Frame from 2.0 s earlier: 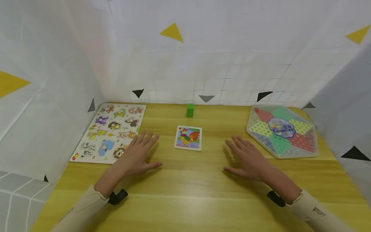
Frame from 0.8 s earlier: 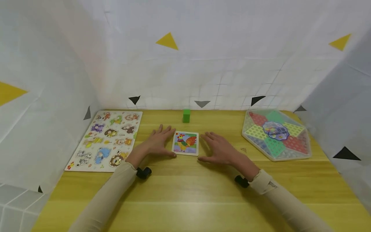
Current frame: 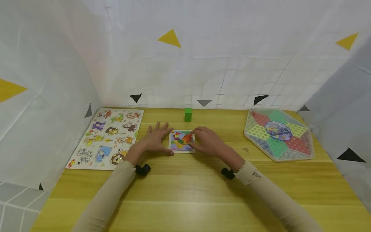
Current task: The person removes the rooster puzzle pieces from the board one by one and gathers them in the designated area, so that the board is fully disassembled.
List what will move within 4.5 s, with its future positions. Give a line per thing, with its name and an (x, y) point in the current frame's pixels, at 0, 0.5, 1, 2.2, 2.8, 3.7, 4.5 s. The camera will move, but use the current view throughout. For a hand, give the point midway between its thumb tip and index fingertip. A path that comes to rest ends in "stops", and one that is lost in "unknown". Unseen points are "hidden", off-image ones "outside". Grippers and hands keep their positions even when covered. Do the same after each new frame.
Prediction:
rooster head jigsaw piece: (175, 135) (175, 135) (175, 135) (174, 135) (175, 135) (175, 134) (184, 129)
right hand: (193, 139) (183, 135) (179, 134) (177, 134) (178, 136) (177, 134) (185, 132)

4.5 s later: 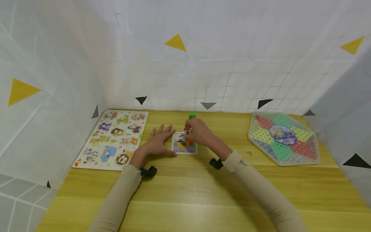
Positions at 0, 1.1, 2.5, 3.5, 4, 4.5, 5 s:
rooster head jigsaw piece: (188, 131) (207, 134) hidden (207, 136) stops
right hand: (189, 134) (210, 135) (203, 133) (181, 141) stops

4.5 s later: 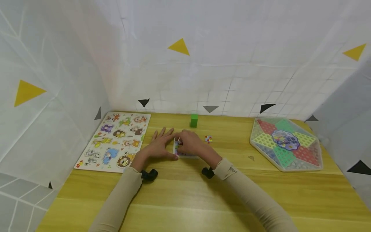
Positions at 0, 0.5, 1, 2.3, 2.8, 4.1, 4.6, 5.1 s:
rooster chest jigsaw piece: (179, 145) (179, 144) (180, 141) (198, 143) (206, 144) (208, 146) (208, 146) hidden
right hand: (179, 145) (181, 145) (179, 142) (199, 146) (207, 146) (211, 149) (212, 148) (203, 148)

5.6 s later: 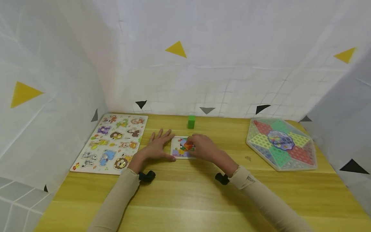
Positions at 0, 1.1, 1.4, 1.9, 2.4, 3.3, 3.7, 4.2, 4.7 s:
purple corner jigsaw piece: (176, 153) (176, 153) (176, 153) (175, 153) (175, 152) (176, 152) (176, 152) (179, 149) (188, 147)
right hand: (192, 149) (179, 152) (178, 154) (177, 153) (178, 153) (177, 155) (177, 155) (180, 151) (188, 150)

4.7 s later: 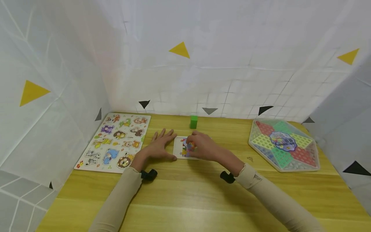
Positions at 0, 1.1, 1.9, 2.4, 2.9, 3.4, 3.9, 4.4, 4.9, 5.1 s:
purple corner jigsaw piece: (190, 147) (211, 152) (208, 156) stops
right hand: (191, 150) (213, 155) (211, 160) (211, 159) (210, 158) (205, 152) (198, 148) (192, 144) (189, 141) (187, 141)

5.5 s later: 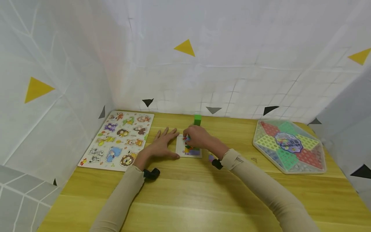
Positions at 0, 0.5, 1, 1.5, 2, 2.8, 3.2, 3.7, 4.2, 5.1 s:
blue-green edge jigsaw piece: (188, 139) (187, 139) (187, 139) (188, 139) (188, 138) hidden hidden (196, 137) (207, 136) (221, 138)
right hand: (189, 140) (189, 141) (189, 141) (189, 140) (189, 141) (189, 141) (189, 141) (197, 139) (208, 138) (222, 140)

